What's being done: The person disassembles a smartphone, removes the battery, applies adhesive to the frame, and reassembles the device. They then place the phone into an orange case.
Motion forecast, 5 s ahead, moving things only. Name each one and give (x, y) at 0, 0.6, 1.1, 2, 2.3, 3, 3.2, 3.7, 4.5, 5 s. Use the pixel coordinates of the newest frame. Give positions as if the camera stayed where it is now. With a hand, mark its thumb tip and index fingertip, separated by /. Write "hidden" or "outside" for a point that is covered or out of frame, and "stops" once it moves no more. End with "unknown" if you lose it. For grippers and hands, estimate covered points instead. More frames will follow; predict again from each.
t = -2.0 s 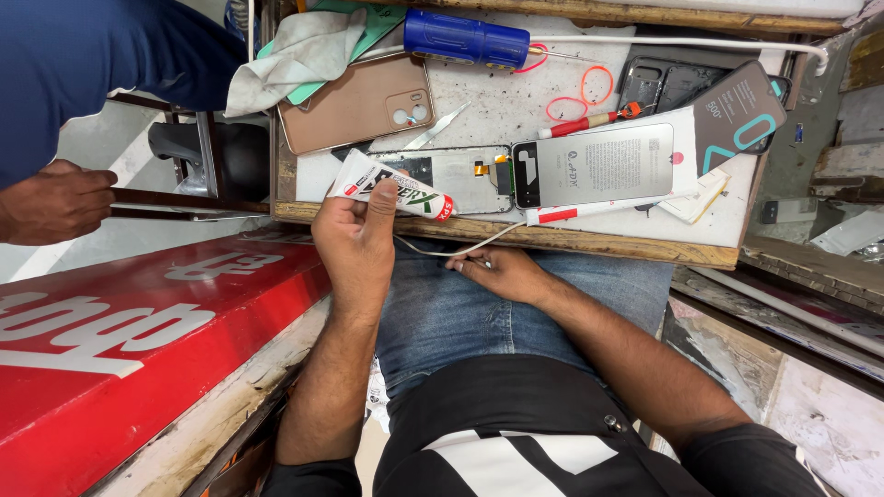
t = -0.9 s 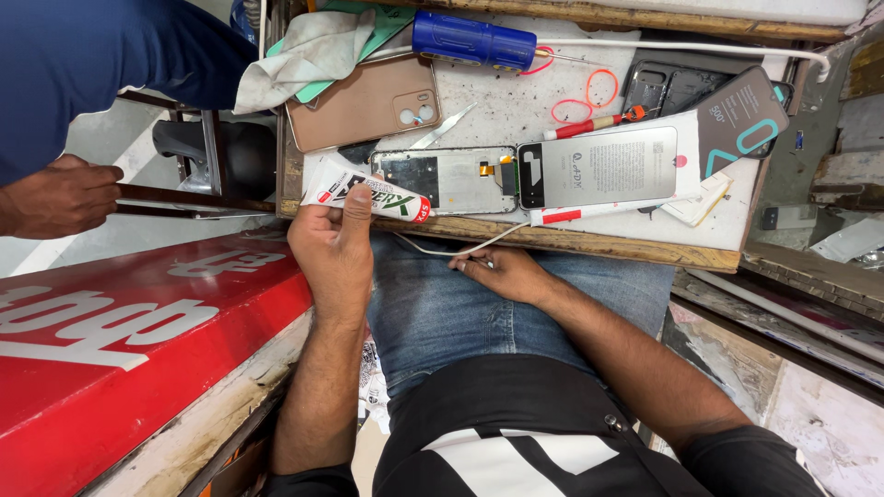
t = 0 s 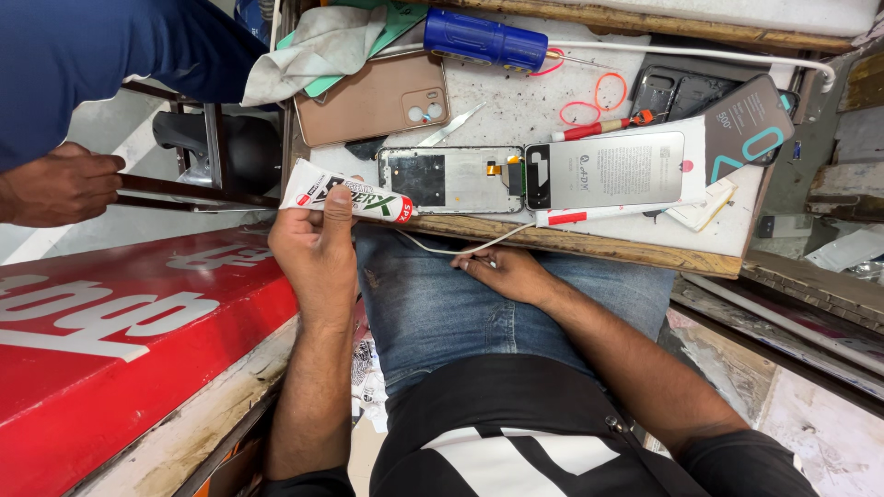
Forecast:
white and red glue tube: (348, 196) (332, 199) (316, 203) (311, 203) (307, 203) (306, 194) (306, 193) (274, 169) (325, 105) (321, 113)
left hand: (341, 189)/(346, 185) (323, 192)/(326, 189) (307, 197)/(309, 195) (304, 196)/(304, 192) (302, 194)/(303, 186) (297, 186)/(301, 181) (296, 187)/(300, 180) (258, 178)/(229, 161) (309, 118)/(264, 93) (529, 202)/(530, 168)
right hand: (457, 263)/(447, 259) (457, 263)/(447, 261) (457, 262)/(447, 260) (458, 261)/(449, 260) (458, 262)/(449, 261) (456, 263)/(447, 262) (456, 262)/(447, 261) (510, 324)/(460, 322) (605, 197)/(590, 131) (630, 211)/(610, 138)

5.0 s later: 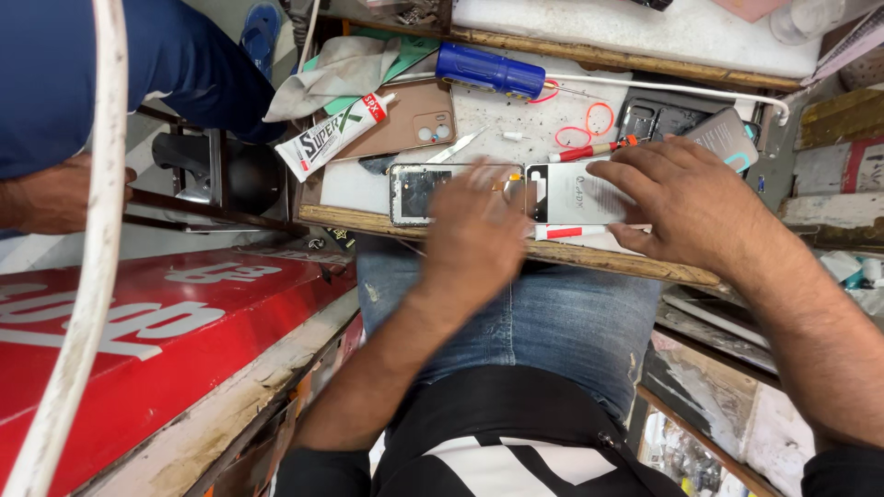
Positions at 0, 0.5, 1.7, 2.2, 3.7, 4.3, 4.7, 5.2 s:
white and red glue tube: (333, 135) (333, 135) (342, 128) (318, 190) (337, 213) (434, 259) (477, 307) (455, 259)
smartphone body frame: (445, 193) (457, 192) (438, 211) stops
replacement phone screen: (597, 192) (612, 172) (521, 146) (510, 171) (506, 173) (491, 138) (484, 140) (483, 133)
left hand: (524, 221)/(525, 189) (565, 196)/(567, 180) (332, 146)/(303, 109) (320, 195)/(300, 182) (335, 221)/(314, 210) (415, 269)/(413, 252) (458, 305)/(465, 292) (447, 284)/(424, 259)
right hand: (616, 231)/(596, 164) (645, 216)/(629, 98) (516, 169)/(504, 163) (516, 189)/(503, 183) (513, 192)/(493, 182) (502, 167)/(483, 143) (500, 169)/(480, 145) (497, 164)/(479, 137)

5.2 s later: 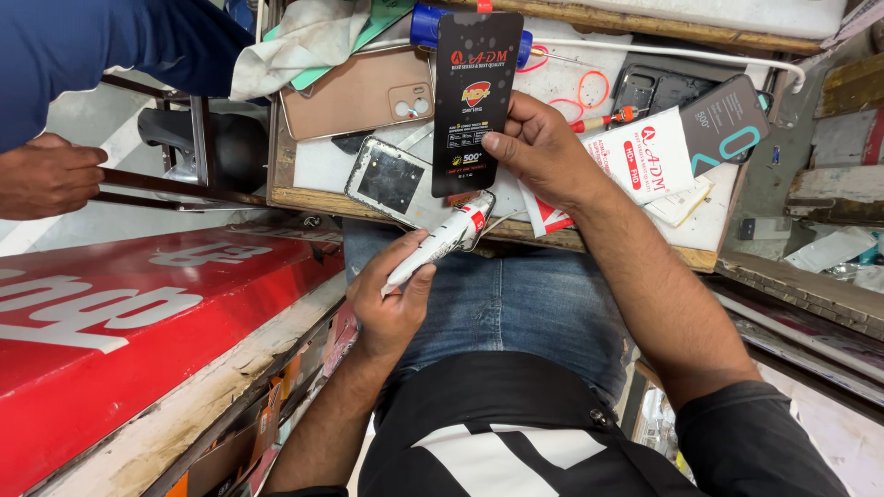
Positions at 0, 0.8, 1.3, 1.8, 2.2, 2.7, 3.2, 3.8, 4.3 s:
white and red glue tube: (439, 242) (447, 239) (448, 240) (447, 242) (443, 248) (436, 251) (437, 251) (431, 262) (426, 271)
left hand: (435, 266)/(411, 240) (446, 258)/(425, 236) (445, 262)/(426, 241) (444, 262)/(425, 241) (437, 262)/(421, 241) (430, 266)/(415, 245) (431, 265)/(416, 245) (426, 277)/(411, 256) (422, 282)/(406, 260)

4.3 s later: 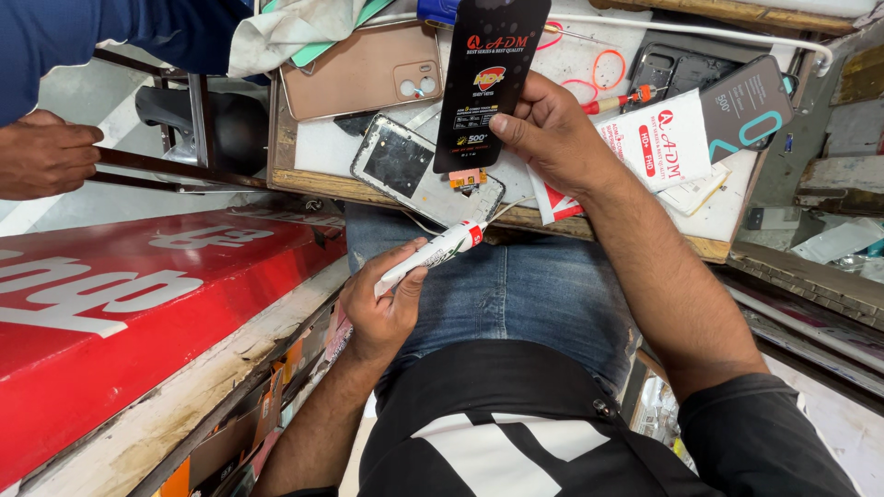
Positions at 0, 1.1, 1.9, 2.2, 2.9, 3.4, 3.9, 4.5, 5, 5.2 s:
white and red glue tube: (430, 257) (419, 272) (420, 272) (408, 274) (413, 276) (420, 270) (428, 258) (388, 264) (401, 266) (413, 273)
left hand: (426, 268)/(409, 246) (416, 284)/(398, 264) (418, 281)/(400, 262) (406, 284)/(388, 265) (412, 286)/(395, 268) (419, 281)/(401, 260) (425, 272)/(409, 252) (381, 274)/(368, 254) (400, 276)/(384, 256) (410, 282)/(394, 261)

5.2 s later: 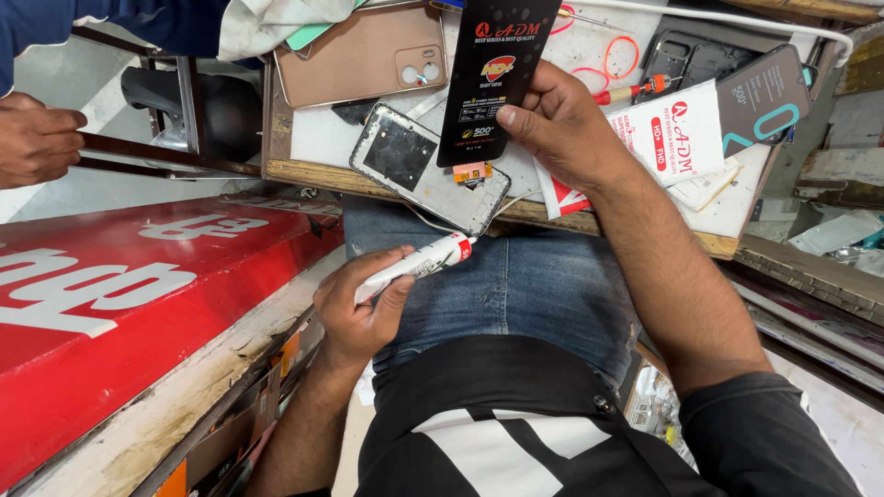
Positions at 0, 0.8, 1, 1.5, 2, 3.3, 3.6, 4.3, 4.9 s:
white and red glue tube: (414, 266) (425, 247) (428, 244) (435, 228) (443, 220) outside outside stops
replacement phone screen: (497, 70) (493, 73) (493, 73) (491, 77) (488, 79) (469, 77) (460, 94) (440, 134) (434, 162)
left hand: (410, 274)/(393, 253) (421, 255)/(407, 234) (424, 253)/(409, 232) (431, 241)/(417, 218) (435, 231)/(421, 208) (693, 3)/outside (534, 34)/outside (407, 134)/(379, 88) (396, 172)/(358, 139)
right hand: (502, 114)/(487, 78) (500, 114)/(484, 81) (500, 115)/(484, 83) (498, 117)/(482, 84) (497, 118)/(479, 84) (475, 111)/(461, 70) (487, 112)/(470, 75) (517, 149)/(511, 113) (519, 230)/(508, 200)

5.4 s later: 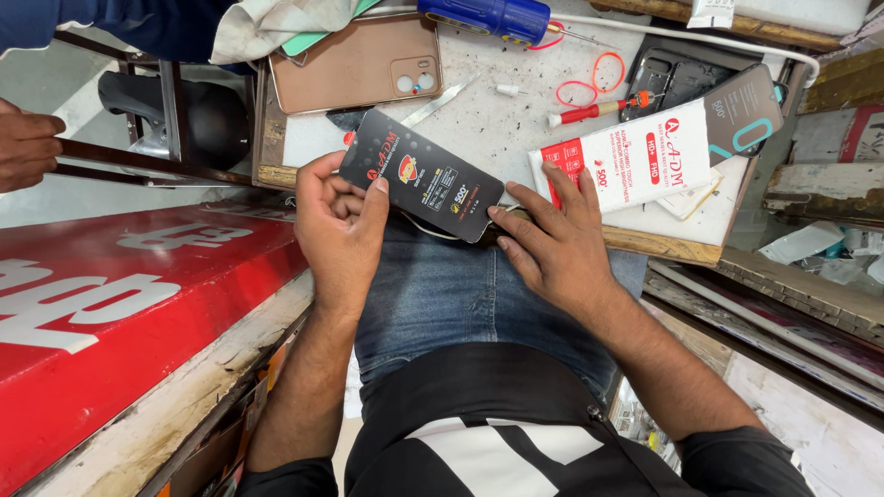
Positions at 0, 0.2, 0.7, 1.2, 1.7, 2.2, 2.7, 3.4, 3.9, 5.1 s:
smartphone body frame: (428, 218) (428, 218) (426, 190) (428, 180) (444, 228) (470, 213) (515, 249) (475, 239) (413, 223) (489, 271)
replacement phone screen: (421, 175) (421, 177) (427, 177) (425, 175) (441, 227) (469, 213) (513, 248) (474, 239) (411, 222) (487, 270)
red rubber band: (576, 94) (576, 94) (576, 94) (576, 94) (576, 94) (576, 94) (576, 94) (576, 94) (576, 94) (567, 222)
left hand: (381, 184)/(347, 157) (383, 186)/(349, 161) (385, 184)/(343, 155) (381, 168)/(357, 149) (394, 215)/(370, 170) (469, 223)/(470, 198) (512, 251)/(520, 229) (433, 224)/(427, 210) (393, 194)/(396, 168) (488, 222)/(507, 202)
right hand: (501, 244)/(493, 212) (500, 243)/(493, 213) (498, 237)/(495, 209) (478, 230)/(489, 177) (477, 252)/(486, 216) (508, 246)/(530, 215) (561, 223)/(546, 187) (512, 288)/(520, 255) (560, 155)/(559, 144) (533, 221)/(545, 209)

